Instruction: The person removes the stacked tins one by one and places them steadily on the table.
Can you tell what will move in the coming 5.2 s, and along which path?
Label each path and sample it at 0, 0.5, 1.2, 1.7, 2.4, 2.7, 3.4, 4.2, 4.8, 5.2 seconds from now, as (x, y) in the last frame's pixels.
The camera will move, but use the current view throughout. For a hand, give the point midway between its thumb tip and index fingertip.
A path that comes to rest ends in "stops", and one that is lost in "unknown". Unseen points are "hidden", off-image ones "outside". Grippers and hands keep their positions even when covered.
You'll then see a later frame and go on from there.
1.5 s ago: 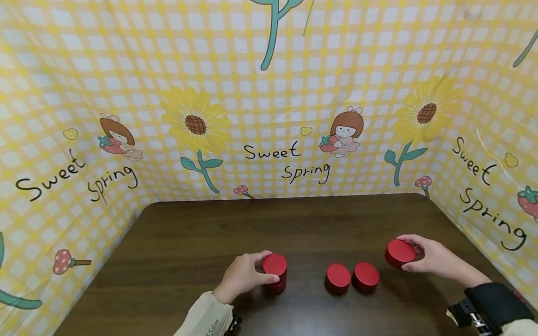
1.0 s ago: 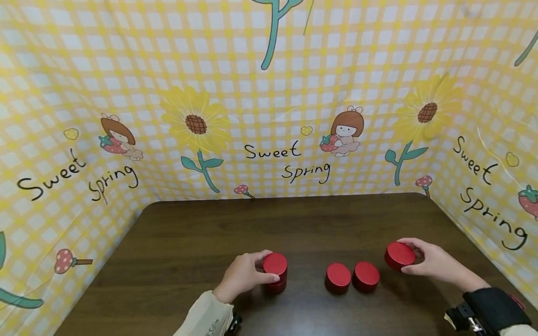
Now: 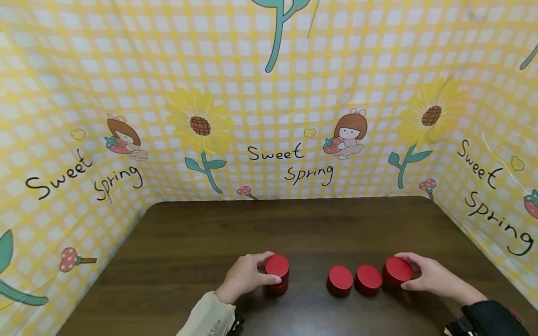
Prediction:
left hand: (269, 265) (269, 265) (269, 265) (269, 266) (269, 265) (269, 265) (270, 265) (266, 269) (263, 273) (263, 274)
right hand: (385, 268) (384, 271) (386, 274) (386, 275) (385, 275) (385, 275) (384, 267) (356, 257) (330, 255) (312, 257)

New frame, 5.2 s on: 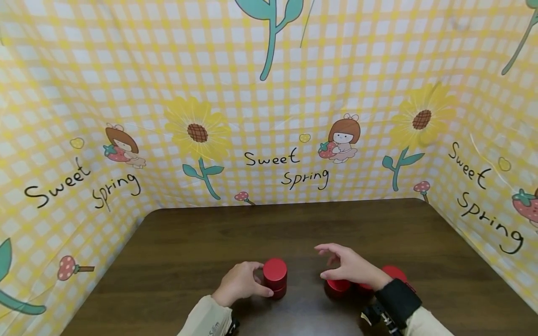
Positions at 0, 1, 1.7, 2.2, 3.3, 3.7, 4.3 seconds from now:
red round tin: (275, 273) (275, 273) (275, 272) (275, 272) (288, 266) (293, 264) (303, 264)
right hand: (309, 259) (272, 267) (266, 266) (265, 268) (278, 262) (283, 261) (292, 260)

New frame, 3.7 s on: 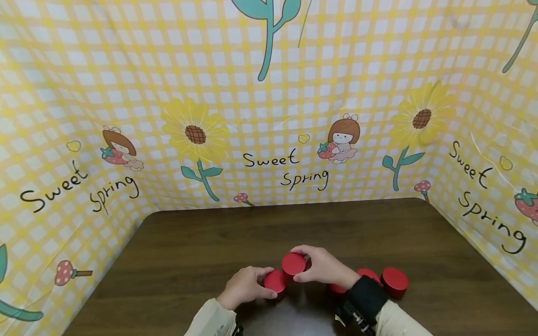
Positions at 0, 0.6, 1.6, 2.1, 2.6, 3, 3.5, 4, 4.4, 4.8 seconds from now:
red round tin: (293, 266) (303, 266) (331, 255) (350, 251) (364, 251) (379, 249) (395, 254) (419, 260) (430, 265) (432, 268)
right hand: (283, 263) (293, 262) (319, 253) (338, 249) (352, 249) (368, 247) (384, 250) (406, 254) (418, 259) (420, 262)

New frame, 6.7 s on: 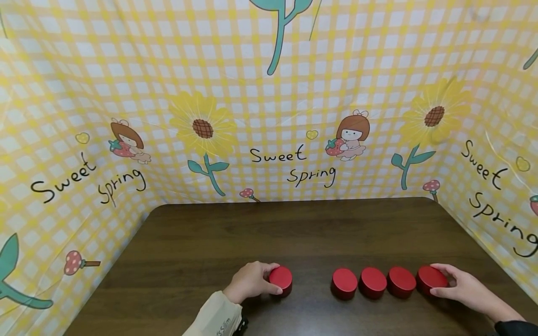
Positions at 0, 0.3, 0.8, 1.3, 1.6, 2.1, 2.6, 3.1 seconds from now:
red round tin: (280, 281) (280, 280) (281, 280) (289, 276) (298, 275) (310, 280) (310, 281) (313, 282)
left hand: (272, 276) (272, 277) (273, 276) (281, 272) (292, 272) (302, 276) (303, 278) (305, 279)

